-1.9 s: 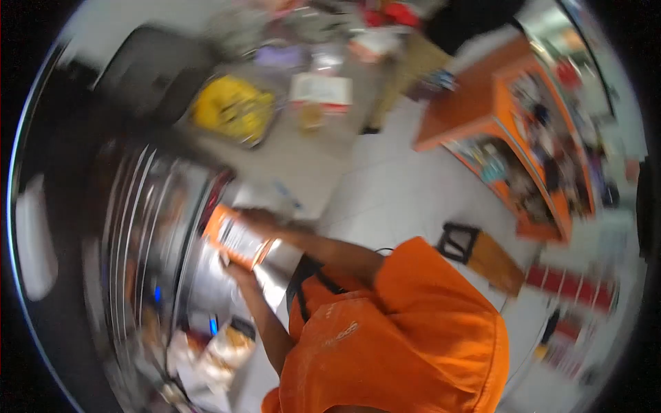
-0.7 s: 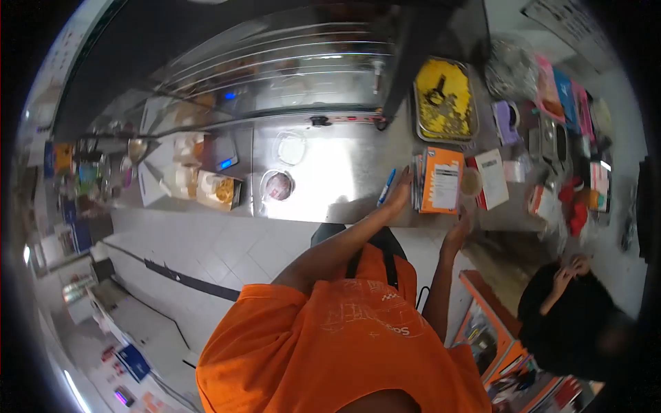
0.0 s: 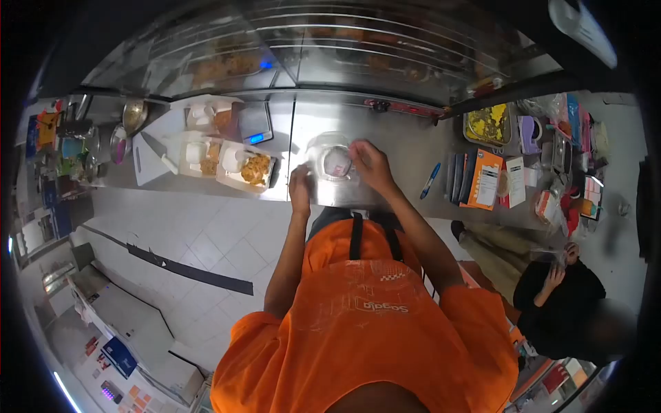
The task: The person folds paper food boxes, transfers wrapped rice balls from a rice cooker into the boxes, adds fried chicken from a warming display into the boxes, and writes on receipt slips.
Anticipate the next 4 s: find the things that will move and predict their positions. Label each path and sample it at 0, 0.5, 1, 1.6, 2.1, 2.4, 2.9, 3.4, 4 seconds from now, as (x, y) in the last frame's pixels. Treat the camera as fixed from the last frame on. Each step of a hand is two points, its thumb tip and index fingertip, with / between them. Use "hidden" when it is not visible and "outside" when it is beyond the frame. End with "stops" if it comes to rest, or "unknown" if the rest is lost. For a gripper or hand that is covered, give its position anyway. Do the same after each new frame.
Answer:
clear lidded plastic cup: (336, 162) (337, 165) (335, 166) (357, 158) (378, 153) (373, 145) (387, 157) (396, 153) (399, 143)
small clear plastic bag: (328, 155) (335, 177) (334, 178) (355, 175) (377, 157) (375, 148) (389, 159) (399, 155) (401, 146)
left hand: (302, 169)/(309, 165) (322, 176)/(317, 167) (323, 186)/(324, 182) (343, 170)/(347, 172) (367, 169)/(367, 173) (366, 164)/(371, 163) (378, 173)/(379, 164) (387, 165)/(385, 153) (387, 159)/(393, 155)
right hand: (353, 150)/(352, 144) (355, 179)/(358, 172) (351, 184)/(349, 182) (367, 176)/(365, 175) (397, 175)/(396, 176) (534, 173)/(532, 170) (541, 145)/(536, 144) (534, 158)/(535, 159) (413, 170)/(409, 175)

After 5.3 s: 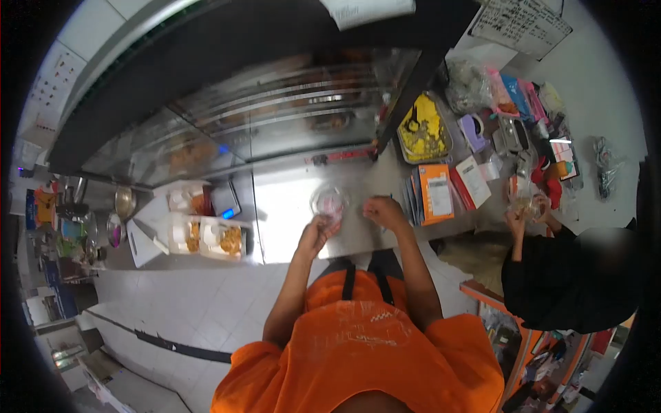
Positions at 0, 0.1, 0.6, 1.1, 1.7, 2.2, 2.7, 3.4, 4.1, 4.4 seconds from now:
clear lidded plastic cup: (329, 203) (328, 201) (335, 181) stops
small clear plastic bag: (329, 205) (328, 203) (336, 182) stops
white receipt slip: (367, 10) (367, 10) (367, 10) (308, 70) (305, 212) (313, 221) stops
blue pen: (387, 212) (387, 212) (387, 212) (387, 212) (387, 212) (387, 212) (385, 206) (326, 234) stops
left hand: (325, 215)/(331, 216) (325, 214)/(331, 212) (313, 202)/(309, 195) (285, 211)/(291, 201) (291, 198)/(299, 197) (312, 230)/(305, 215) (318, 235)/(312, 213) stops
right hand: (362, 207)/(367, 205) (374, 188)/(376, 185) (368, 67)/(369, 69) (332, 93)/(334, 81) (317, 230)/(315, 230) (323, 234)/(329, 240) (380, 212)/(387, 206) (322, 232)/(319, 225) stops

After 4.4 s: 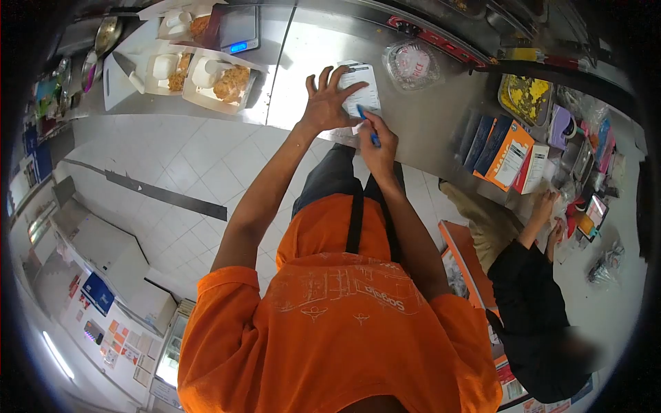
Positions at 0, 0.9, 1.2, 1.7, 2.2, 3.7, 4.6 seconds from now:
small clear plastic bag: (412, 66) (412, 66) (412, 66) (412, 66) (412, 66) (426, 65) (420, 67)
white receipt slip: (360, 93) (366, 104) (391, 141) (478, 125) (507, 119) (435, 73) (422, 67)
blue pen: (368, 125) (445, 105) stops
left hand: (357, 122)/(365, 87) (365, 118)/(347, 96) (382, 102)/(386, 90) (488, 119)/(472, 90) (510, 109)/(505, 91) (444, 64)/(451, 48) (426, 57)/(418, 44)
right hand: (370, 124)/(370, 114) (363, 115)/(369, 107) (401, 161)/(396, 156) (569, 146)/(567, 145) (554, 150)/(553, 148) (490, 124)/(492, 105) (450, 77)/(452, 81)

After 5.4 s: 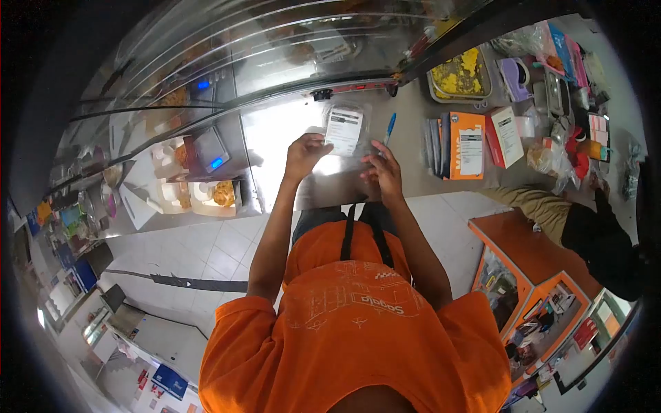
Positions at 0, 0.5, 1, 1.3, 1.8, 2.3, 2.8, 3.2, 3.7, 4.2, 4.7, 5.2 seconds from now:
clear lidded plastic cup: (346, 127) (346, 127) (346, 127) (346, 127) (350, 129) (353, 144) (354, 168) (407, 162) (416, 152) (400, 151) stops
small clear plastic bag: (348, 128) (348, 128) (348, 128) (348, 128) (352, 130) (354, 145) (354, 169) (407, 162) (416, 152) (400, 151) stops
white receipt slip: (343, 131) (352, 133) (348, 143) (347, 142) (349, 159) (340, 158) (344, 184) (410, 166) (418, 157) (405, 158) stops
white receipt slip: hidden hidden hidden hidden hidden hidden hidden hidden hidden hidden (210, 239) (196, 229)
left hand: (332, 149)/(324, 139) (335, 156)/(337, 150) (341, 164)/(343, 163) (339, 164)/(343, 163) (371, 147)/(351, 103) (360, 156)/(353, 126) (359, 166)/(366, 153) (426, 169)/(402, 134) (408, 149)/(391, 128) (269, 228)/(269, 223) (193, 247)/(199, 234) (191, 234)/(197, 225)
right hand: (374, 155)/(373, 143) (355, 175)/(359, 163) (355, 183)/(365, 169) (343, 179)/(358, 170) (339, 184)/(354, 172) (363, 174)/(375, 153) (369, 173)/(381, 146) (445, 194)/(439, 184) (425, 187)/(419, 183) (291, 203)/(289, 193) (210, 227)/(208, 226) (201, 225)/(194, 205)

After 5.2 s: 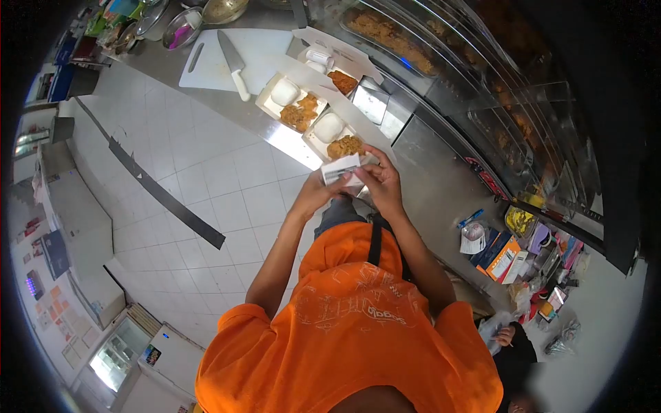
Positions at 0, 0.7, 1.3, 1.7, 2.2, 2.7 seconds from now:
white receipt slip: (346, 170) (373, 164) (342, 139) (298, 139) (279, 141) (265, 156)
open paper box of chicken and rice: (338, 138) (338, 138) (374, 158) (383, 164) (452, 174) (408, 184)
left hand: (347, 171)/(347, 167) (368, 136)/(387, 132) (335, 122)/(363, 104) (279, 117)/(312, 96) (253, 125)/(286, 102) (218, 145)/(269, 113)
right hand: (358, 173)/(364, 149) (385, 171)/(389, 159) (366, 186)/(367, 183) (407, 178)/(406, 178) (436, 169)/(437, 166) (319, 112)/(321, 126)

